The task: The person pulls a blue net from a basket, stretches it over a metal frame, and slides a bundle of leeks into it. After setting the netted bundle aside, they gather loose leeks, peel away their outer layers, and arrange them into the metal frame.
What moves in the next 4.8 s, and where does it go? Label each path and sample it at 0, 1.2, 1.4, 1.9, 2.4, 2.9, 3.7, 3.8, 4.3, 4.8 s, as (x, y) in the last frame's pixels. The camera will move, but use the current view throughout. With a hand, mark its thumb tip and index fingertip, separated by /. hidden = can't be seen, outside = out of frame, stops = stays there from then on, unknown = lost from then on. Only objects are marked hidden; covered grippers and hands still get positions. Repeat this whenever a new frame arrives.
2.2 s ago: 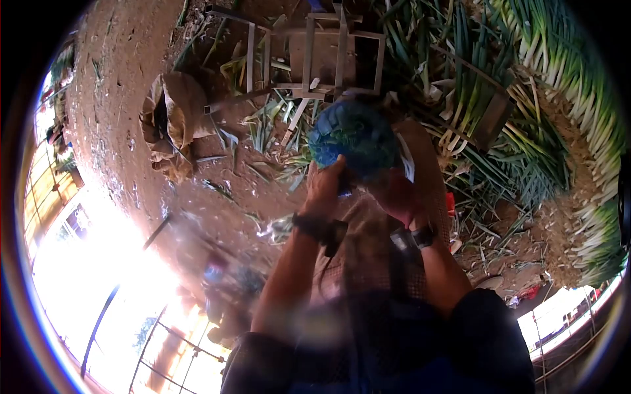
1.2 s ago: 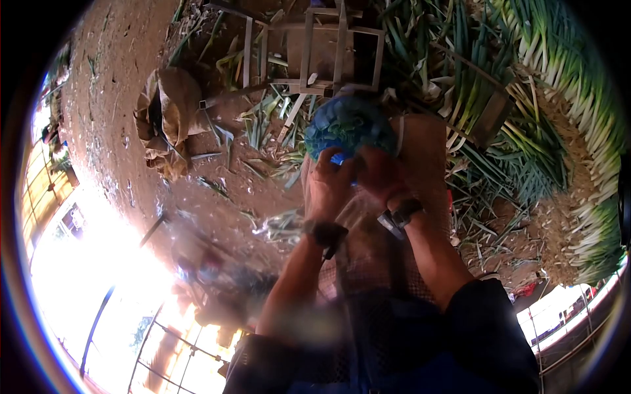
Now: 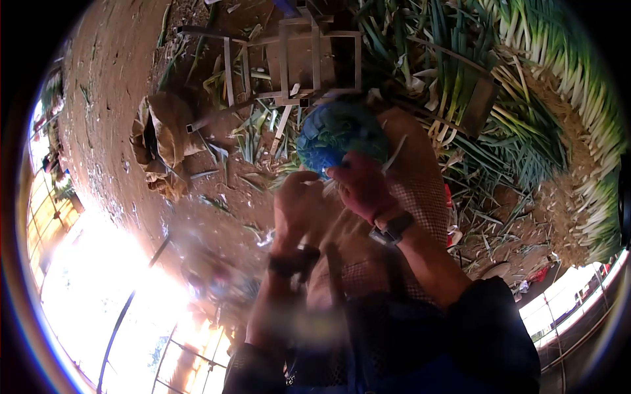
leek bundle in blue and red net: (342, 138) (430, 232) (416, 282) (434, 253) (422, 334) (412, 322) (414, 351) (410, 352) (377, 349) (367, 361)
left hand: (314, 180)/(313, 171) (408, 331)/(385, 338) unknown
right hand: (345, 178)/(334, 171) (438, 226)/(432, 220) (464, 207)/(458, 198) (460, 223)/(474, 213) (377, 344)/(382, 332) (351, 307)/(351, 295) (345, 339)/(348, 329) (338, 342)/(342, 332) (318, 332)/(322, 326) (315, 347)/(318, 342)

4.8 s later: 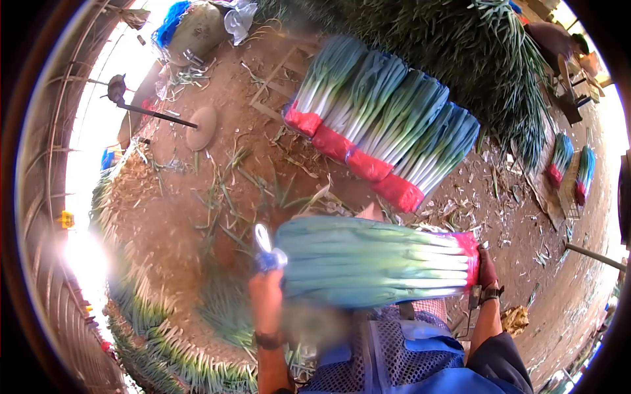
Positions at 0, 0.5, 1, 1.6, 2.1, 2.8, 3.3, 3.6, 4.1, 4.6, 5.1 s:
leek bundle in blue and red net: (373, 262) (309, 199) (235, 131) (242, 80) (259, 64) (289, 71) stops
left hand: (275, 266)/(281, 274) (218, 197)/(222, 201) (165, 115)/(167, 120) (206, 51)/(205, 56) (254, 22)/(250, 26) (296, 51)/(298, 41) (301, 54)/(304, 42) (284, 67)/(287, 54) unknown
right hand: (479, 244)/(469, 245) (431, 179)/(423, 185) (350, 121)/(347, 132) (317, 116)/(312, 117) (280, 123)/(282, 127) (276, 101)/(274, 106) (271, 103)/(269, 104) (271, 104)/(269, 105) (276, 107)/(270, 112) (269, 120)/(267, 123) (213, 177)/(213, 176)

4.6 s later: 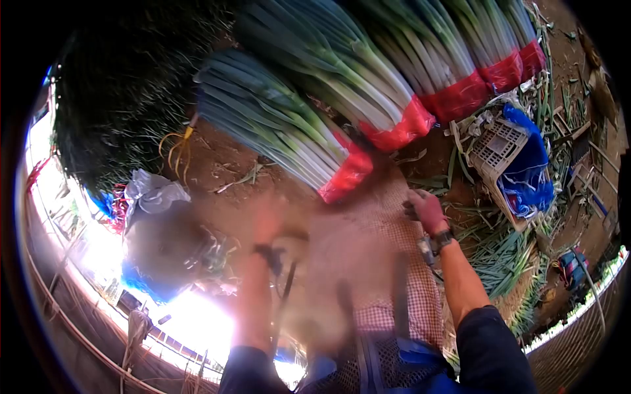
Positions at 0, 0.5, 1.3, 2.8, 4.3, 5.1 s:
beige plastic basket of blue nets: (511, 165) (511, 165) (511, 165) (502, 171) (496, 244) (494, 253)
left hand: (283, 198)/(269, 186) (317, 267)/(316, 260) (330, 274)/(327, 266) (508, 194)/(501, 188) (577, 181)/(573, 176) (586, 172)/(582, 164)
right hand: (411, 189)/(406, 192) (452, 288)/(446, 287) (435, 308)/(434, 303) (508, 206)/(503, 205) (529, 242)/(527, 239) (555, 243)/(553, 241)

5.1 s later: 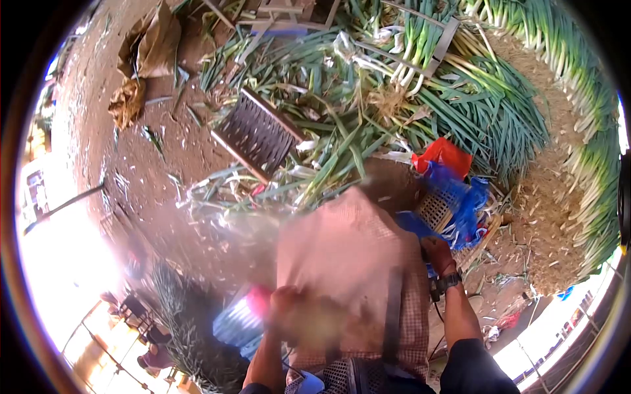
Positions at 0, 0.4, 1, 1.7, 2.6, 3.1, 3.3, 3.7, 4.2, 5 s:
metal bundling frame: (315, 20) (315, 20) (315, 20) (324, 4) outside outside outside outside outside outside
left hand: (298, 290)/(296, 286) (287, 229)/(284, 226) (264, 44)/(262, 50) outside outside outside outside outside outside outside
right hand: (422, 237)/(420, 244) (440, 184)/(435, 191) (453, 94)/(452, 103) (437, 57)/(443, 58) (409, 7)/(413, 11) outside/(404, 3) outside outside/(399, 0) outside (452, 73)/(449, 75)

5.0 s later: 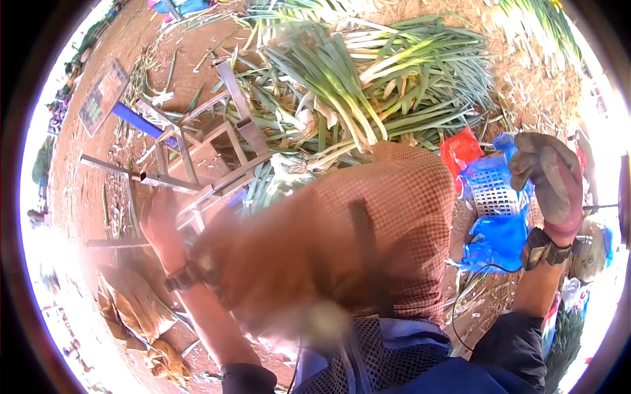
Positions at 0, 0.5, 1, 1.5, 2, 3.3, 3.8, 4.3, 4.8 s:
small bunch of leafy leeks: (330, 84) (330, 84) (332, 89) (334, 89) (317, 119) (267, 98) stops
handful of unpeeled leeks with roots: hidden hidden hidden hidden hidden (406, 68) (435, 88) (433, 94) (423, 82)
left hand: (164, 191)/(160, 184) (299, 134)/(306, 141) (308, 155)/(307, 154) (312, 155)/(310, 154) (338, 128)/(345, 133) (345, 85)/(341, 84) (360, 49)/(360, 37) (361, 54)/(363, 48) (399, 93)/(392, 88)
right hand: (549, 147)/(519, 136) (370, 93)/(378, 94) (350, 130)/(368, 110) (354, 128)/(352, 128) (348, 175)/(341, 168) (398, 70)/(395, 73) (427, 99)/(422, 101) (426, 102)/(421, 104) (421, 86)/(416, 90)

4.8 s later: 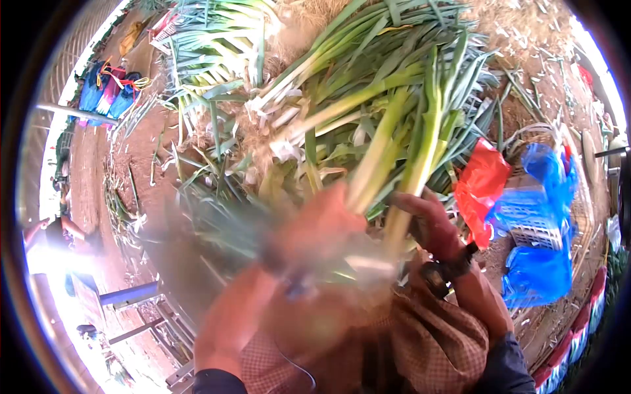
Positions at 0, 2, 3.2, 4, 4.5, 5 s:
handful of unpeeled leeks with roots: (404, 167) outside (288, 393) (259, 354) (278, 338) (294, 330)
right hand: (401, 190)/(395, 189) outside outside outside outside outside

